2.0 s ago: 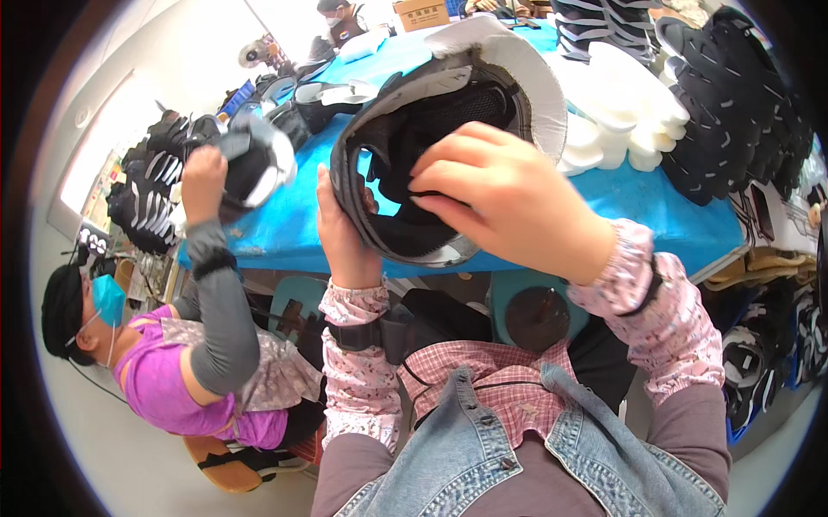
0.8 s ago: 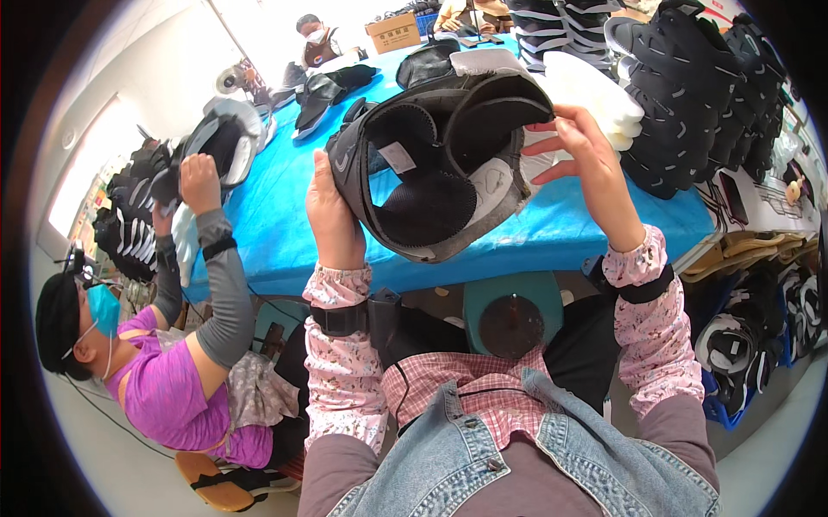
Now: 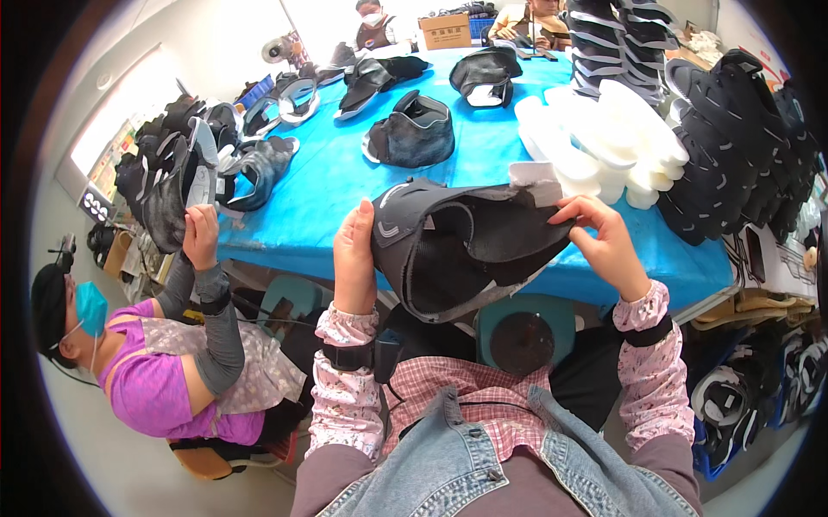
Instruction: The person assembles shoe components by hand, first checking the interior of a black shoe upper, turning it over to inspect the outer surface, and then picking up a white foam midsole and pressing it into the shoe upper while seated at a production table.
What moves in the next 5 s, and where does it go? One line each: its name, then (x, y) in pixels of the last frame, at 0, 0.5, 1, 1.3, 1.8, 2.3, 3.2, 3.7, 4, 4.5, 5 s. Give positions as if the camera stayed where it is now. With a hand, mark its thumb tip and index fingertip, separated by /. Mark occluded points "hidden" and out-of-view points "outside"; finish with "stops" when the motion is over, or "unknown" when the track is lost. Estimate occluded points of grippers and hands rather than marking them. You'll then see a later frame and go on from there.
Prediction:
black shoe upper with grey trim: (466, 243) (454, 272) (418, 316) (437, 313) (448, 307) (426, 291) (538, 256) (530, 266) (528, 277) (557, 281) (540, 279)
left hand: (363, 197)/(389, 201) (379, 220)/(395, 228) (383, 239)/(394, 241) (411, 267)/(405, 244) (420, 275)/(416, 226) (373, 260)/(362, 221) (500, 318)/(494, 273) (493, 312)/(492, 272) (488, 321)/(492, 274) (316, 106)/(287, 101) (284, 154)/(333, 218)
right hand: (574, 227)/(559, 220) (513, 257)/(510, 180) (394, 253)/(349, 191) (491, 255)/(464, 189) (483, 227)/(478, 177) (459, 331)/(426, 286) (518, 325)/(516, 279) (513, 319)/(512, 276) (516, 317)/(518, 274) (558, 308)/(562, 275) (535, 314)/(539, 280)

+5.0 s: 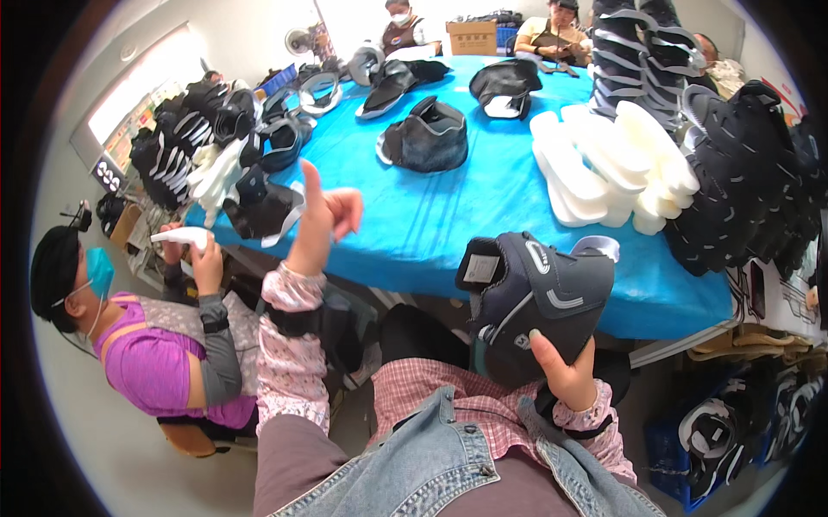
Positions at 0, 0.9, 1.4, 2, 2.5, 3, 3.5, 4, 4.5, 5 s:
black shoe upper with grey trim: (540, 304) (556, 280) (560, 277) (566, 282) (475, 251) (480, 247) (476, 253) (475, 258) (473, 281) (487, 280)
left hand: (303, 161)/(346, 225) (522, 331)/(525, 302) (520, 339)/(526, 304) (507, 355)/(521, 316) (408, 223)/(437, 212) (417, 227)/(438, 215) (460, 304)/(461, 274) (488, 323)/(482, 294) (467, 339)/(467, 299) (461, 335)/(463, 301)
right hand: (530, 337)/(538, 304) (531, 338)/(539, 300) (520, 349)/(527, 307) (511, 362)/(513, 328) (507, 304)/(505, 258) (510, 288)/(501, 261) (483, 327)/(490, 308) (498, 332)/(498, 310) (489, 354)/(491, 335) (496, 357)/(498, 340)

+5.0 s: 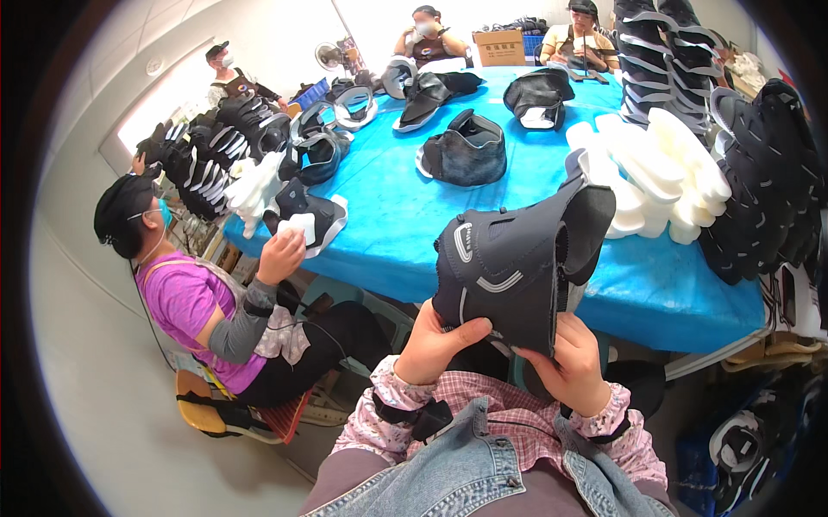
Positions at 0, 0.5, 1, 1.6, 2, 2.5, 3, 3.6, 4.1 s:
black shoe upper with grey trim: (515, 269) (513, 294) (491, 316) (496, 422) (502, 455) (503, 451) (494, 445) (478, 439) (478, 425)
left hand: (487, 321)/(491, 289) (475, 302)/(486, 281) (392, 285)/(413, 305) (449, 377)/(478, 381) (458, 392)/(458, 363) (486, 396)/(492, 383) (469, 390)/(472, 380) (457, 382)/(475, 373) (465, 371)/(468, 363)
right hand: (524, 349)/(525, 330) (514, 374)/(525, 339) (570, 365)/(576, 332) (525, 418)/(532, 398) (520, 440)/(517, 428) (512, 445)/(515, 442) (510, 426)/(524, 410) (477, 410)/(468, 402) (485, 375)/(498, 372)

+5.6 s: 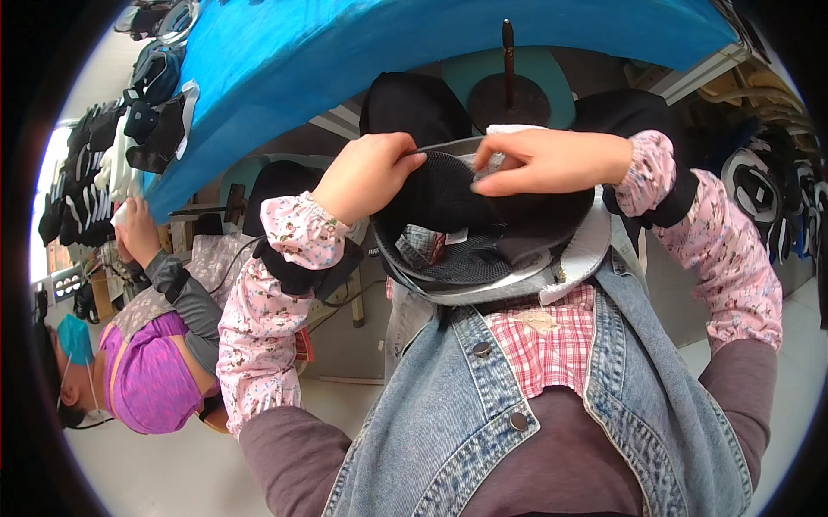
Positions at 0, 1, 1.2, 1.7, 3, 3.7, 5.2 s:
black shoe upper with grey trim: (489, 220) (502, 237) (499, 231) (501, 238) (500, 224) (506, 207) outside
left hand: (422, 158)/(407, 157) (453, 179)/(437, 170) (451, 182)/(434, 175) (444, 184)/(439, 170) (480, 175)/(459, 162) (485, 149)/(454, 137) (398, 20)/outside
right hand: (483, 191)/(495, 172) (483, 222)/(480, 224) (495, 227)/(506, 224) (521, 185)/(541, 160) (547, 195)/(556, 171) (562, 118)/(583, 96) (472, 19)/outside

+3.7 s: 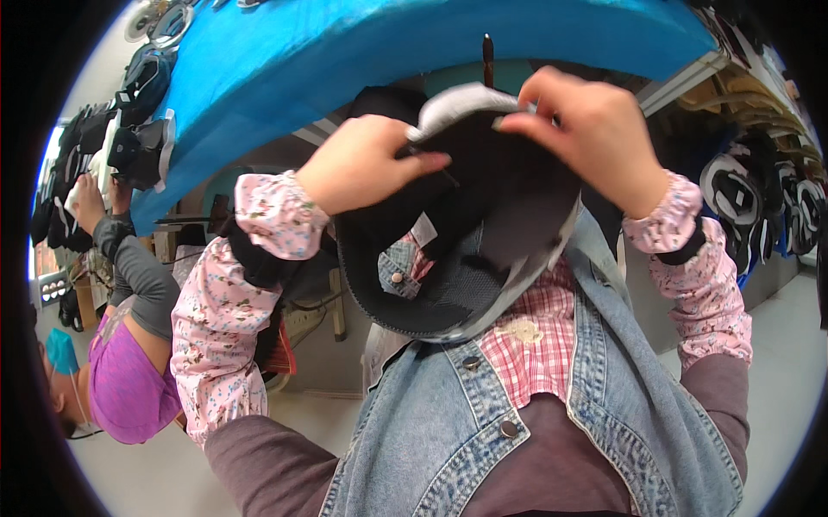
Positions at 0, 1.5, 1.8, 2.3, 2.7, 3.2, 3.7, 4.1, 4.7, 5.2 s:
black shoe upper with grey trim: (459, 217) outside outside (451, 197) (452, 193) (451, 196) (452, 196) (460, 206) (461, 201) (469, 184)
left hand: (438, 161)/(408, 151) (362, 38)/outside (357, 20)/outside (471, 232)/(472, 188) (467, 184)/(454, 167) (484, 176)/(489, 159) (491, 165)/(490, 158) (500, 150)/(487, 134) (507, 151)/(503, 135) (463, 150)/(450, 134)
right hand: (512, 123)/(534, 100) (433, 36)/outside (410, 13)/outside (530, 161)/(517, 139) (531, 177)/(505, 136) (531, 190)/(517, 149) (524, 182)/(524, 160) (519, 181)/(526, 170) (504, 173)/(504, 151) (521, 164)/(519, 150)

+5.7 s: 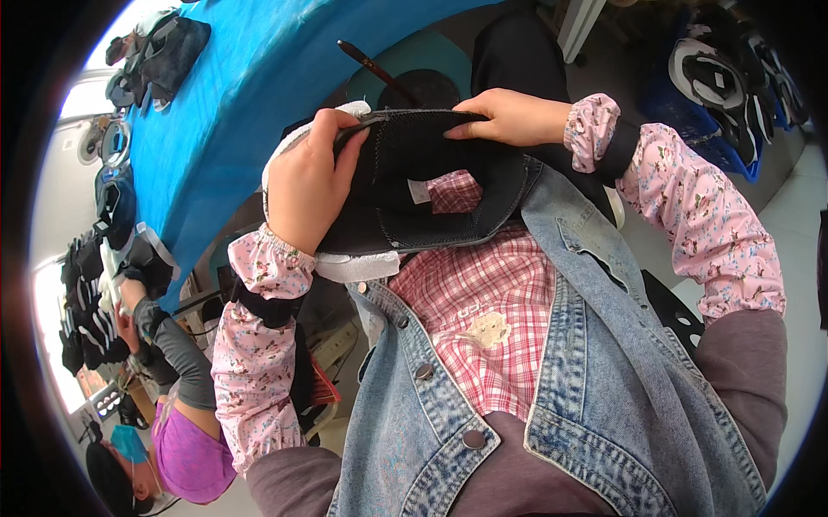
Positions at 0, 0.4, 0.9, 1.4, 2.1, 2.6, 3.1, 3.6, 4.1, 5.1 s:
black shoe upper with grey trim: (401, 184) (402, 184) (404, 173) (340, 155) (270, 28) (277, 17) (279, 31) (289, 30) (285, 29) (290, 10)
left hand: (359, 135)/(350, 118) (361, 122)/(357, 107) (305, 171)/(297, 125) (246, 108)/(219, 114) (220, 111)/(214, 82) (268, 108)/(252, 54) (277, 118)/(257, 78) (273, 116)/(260, 76) (271, 112)/(256, 78) (332, 54)/(296, 9)
right hand: (455, 133)/(450, 124) (462, 138)/(461, 135) (416, 123)/(431, 114) (378, 112)/(404, 97) (269, 122)/(275, 113) (305, 97)/(263, 66) (312, 93)/(269, 55) (316, 89)/(273, 62) (307, 87)/(275, 61) (353, 65)/(306, 20)

